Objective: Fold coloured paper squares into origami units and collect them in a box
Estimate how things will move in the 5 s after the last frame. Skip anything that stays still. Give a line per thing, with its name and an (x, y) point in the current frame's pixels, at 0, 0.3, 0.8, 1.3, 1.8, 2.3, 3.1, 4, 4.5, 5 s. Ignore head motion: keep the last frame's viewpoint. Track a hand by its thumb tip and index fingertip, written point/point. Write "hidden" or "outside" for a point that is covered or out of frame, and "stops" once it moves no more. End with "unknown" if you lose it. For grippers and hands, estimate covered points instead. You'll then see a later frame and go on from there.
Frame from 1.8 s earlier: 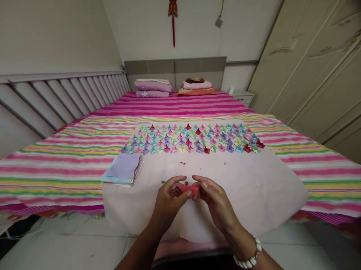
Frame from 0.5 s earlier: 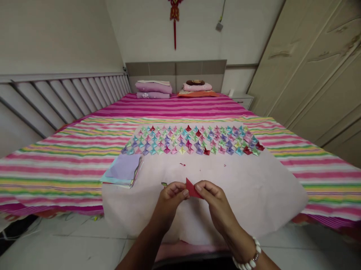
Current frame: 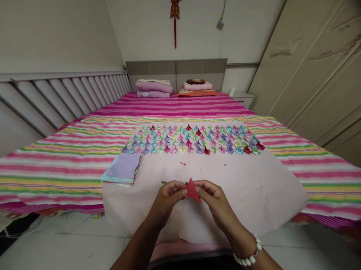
left hand: (188, 191)/(186, 189) (190, 188)/(188, 188) (190, 191)/(191, 187) (192, 192)/(192, 186) (191, 187)/(192, 189) (189, 184)/(189, 191) (191, 193)/(185, 184) (189, 192)/(191, 192) (195, 192)/(191, 190) (195, 190)/(195, 193)
right hand: (193, 187)/(190, 187) (191, 189)/(191, 189) (193, 190)/(191, 187) (194, 190)/(192, 183) (189, 191)/(190, 192) (185, 195)/(190, 203) (194, 192)/(195, 185) (193, 195)/(195, 192) (195, 191)/(195, 183) (193, 190)/(194, 188)

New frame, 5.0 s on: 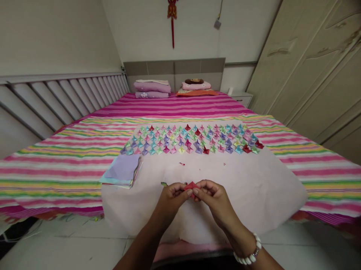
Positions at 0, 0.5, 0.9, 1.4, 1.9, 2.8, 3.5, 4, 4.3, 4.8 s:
red origami paper: (192, 188) (193, 190) (191, 186) (196, 202) (195, 199) (192, 195) (193, 193) (193, 192) (193, 191) (195, 194)
left hand: (194, 191)/(194, 193) (190, 188)/(188, 196) (196, 189)/(193, 195) (193, 201)/(195, 208) (191, 194)/(192, 204) (192, 193)/(191, 197) (194, 191)/(193, 192) (194, 192)/(193, 192) (193, 191)/(193, 189) (193, 191)/(194, 190)
right hand: (192, 190)/(194, 189) (194, 190)/(194, 186) (196, 187)/(197, 177) (198, 206)/(192, 191) (197, 200)/(199, 199) (194, 195)/(195, 195) (195, 193)/(197, 193) (197, 192)/(196, 191) stops

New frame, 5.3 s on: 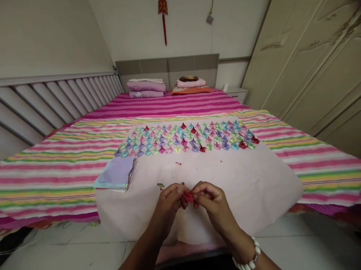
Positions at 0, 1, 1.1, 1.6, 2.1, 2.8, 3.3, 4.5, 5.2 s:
red origami paper: (188, 197) (191, 194) (190, 194) (190, 196) (187, 191) (190, 184) (188, 175) stops
left hand: (186, 189)/(189, 193) (187, 193)/(191, 195) (186, 192)/(190, 197) (188, 191)/(188, 198) (183, 184)/(186, 195) (187, 185)/(191, 184) (187, 176)/(191, 176) (183, 173)/(184, 172) (185, 175)/(188, 173)
right hand: (192, 195)/(193, 194) (190, 195)/(191, 195) (189, 195)/(191, 195) (191, 191)/(193, 198) (193, 188)/(190, 188) (193, 182)/(191, 181) (189, 176)/(188, 177) (195, 173)/(192, 173) (194, 174)/(191, 174)

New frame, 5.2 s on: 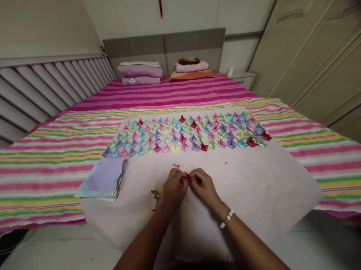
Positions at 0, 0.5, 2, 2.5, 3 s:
red origami paper: (187, 178) (189, 178) (273, 142) (275, 142) (275, 145)
right hand: (194, 180)/(190, 180) (194, 180)/(189, 181) (279, 146)/(273, 144) (275, 143)/(279, 142) (282, 146)/(285, 141)

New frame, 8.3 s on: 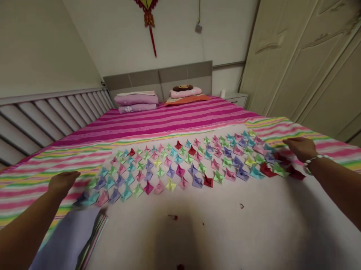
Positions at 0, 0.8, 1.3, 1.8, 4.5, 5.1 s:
lavender paper square: (69, 240) (69, 240) (69, 240) (69, 240) hidden (56, 267)
left hand: (78, 174)/(74, 177) outside/(154, 254) outside/(156, 253) (65, 251)/(59, 238) unknown
right hand: (283, 138)/(285, 139) outside/(229, 255) outside/(223, 244) outside outside outside

